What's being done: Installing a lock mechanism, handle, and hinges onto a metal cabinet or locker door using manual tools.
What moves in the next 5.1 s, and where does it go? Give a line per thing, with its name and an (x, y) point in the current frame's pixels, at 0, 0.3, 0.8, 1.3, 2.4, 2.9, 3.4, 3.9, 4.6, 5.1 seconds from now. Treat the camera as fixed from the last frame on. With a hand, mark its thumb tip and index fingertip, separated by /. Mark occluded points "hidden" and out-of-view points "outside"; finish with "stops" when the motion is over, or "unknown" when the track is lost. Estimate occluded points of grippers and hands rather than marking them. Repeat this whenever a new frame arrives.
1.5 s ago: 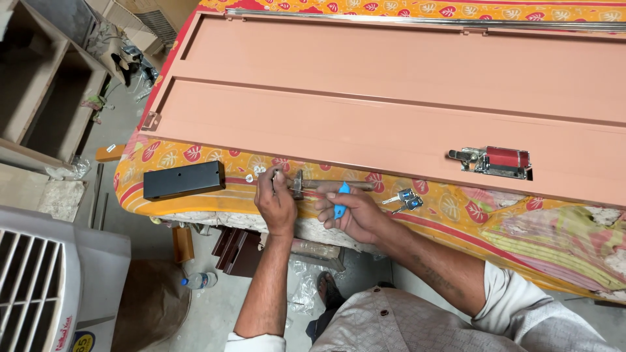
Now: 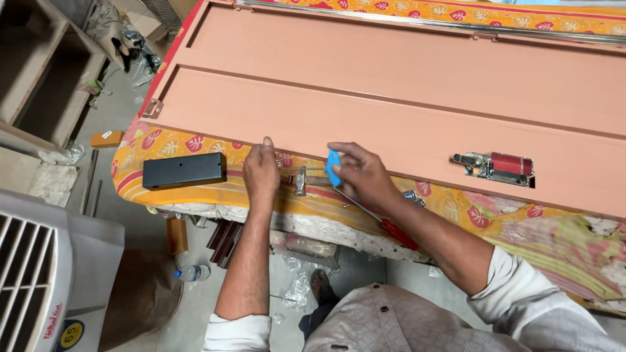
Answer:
blue-handled T wrench: (334, 168) (330, 176) (388, 202) (410, 193) (410, 193) (410, 193) (410, 193) hidden hidden hidden
metal hinge pin piece: (278, 164) (275, 169) (294, 178) (313, 186) (289, 180) (261, 202) (240, 206) (207, 196) (199, 154) (194, 128)
small white washer: hidden hidden hidden hidden hidden hidden hidden hidden (247, 141) (212, 123)
left hand: (264, 140)/(271, 156) (264, 148)/(272, 163) (264, 172)/(259, 181) (317, 190)/(316, 177) (278, 171)/(293, 181) (251, 197)/(259, 195) (245, 208)/(241, 207) (198, 184)/(201, 181) (183, 121)/(180, 120) (192, 123)/(189, 125)
right hand: (343, 166)/(331, 152) (338, 174)/(326, 166) (396, 213)/(382, 208) (317, 177)/(314, 177) (286, 168)/(286, 174) (298, 164)/(292, 161) (281, 166)/(276, 165) (280, 166)/(276, 164) (247, 142)/(247, 143) (212, 126)/(212, 122)

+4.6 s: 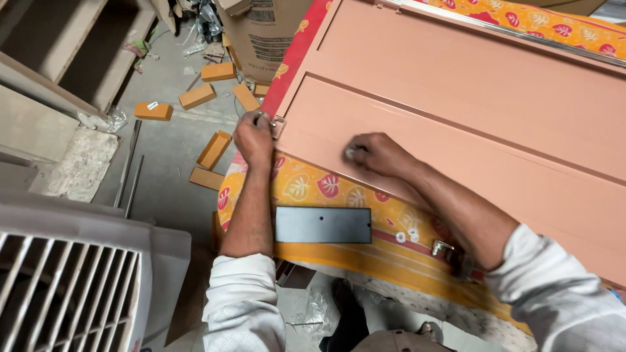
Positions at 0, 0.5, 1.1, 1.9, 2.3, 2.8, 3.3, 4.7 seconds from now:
metal hinge pin piece: (280, 157) (281, 131) (283, 129) (284, 131) (276, 127) (278, 129) (277, 128) (237, 127)
small white washer: (349, 153) (302, 122) (284, 123) hidden hidden hidden hidden hidden
left hand: (265, 115)/(261, 113) (276, 118)/(271, 120) (273, 115)/(267, 122) (267, 118)/(263, 126) (275, 127)/(262, 124) (275, 133)/(262, 125) (272, 127)/(262, 124) (289, 144)/(278, 134)
right hand: (351, 153)/(348, 154) (302, 126)/(301, 121) (286, 129)/(288, 124) (283, 124)/(267, 108) (279, 124)/(268, 104) (280, 126)/(268, 108) (277, 118)/(274, 103) (414, 203)/(409, 206)

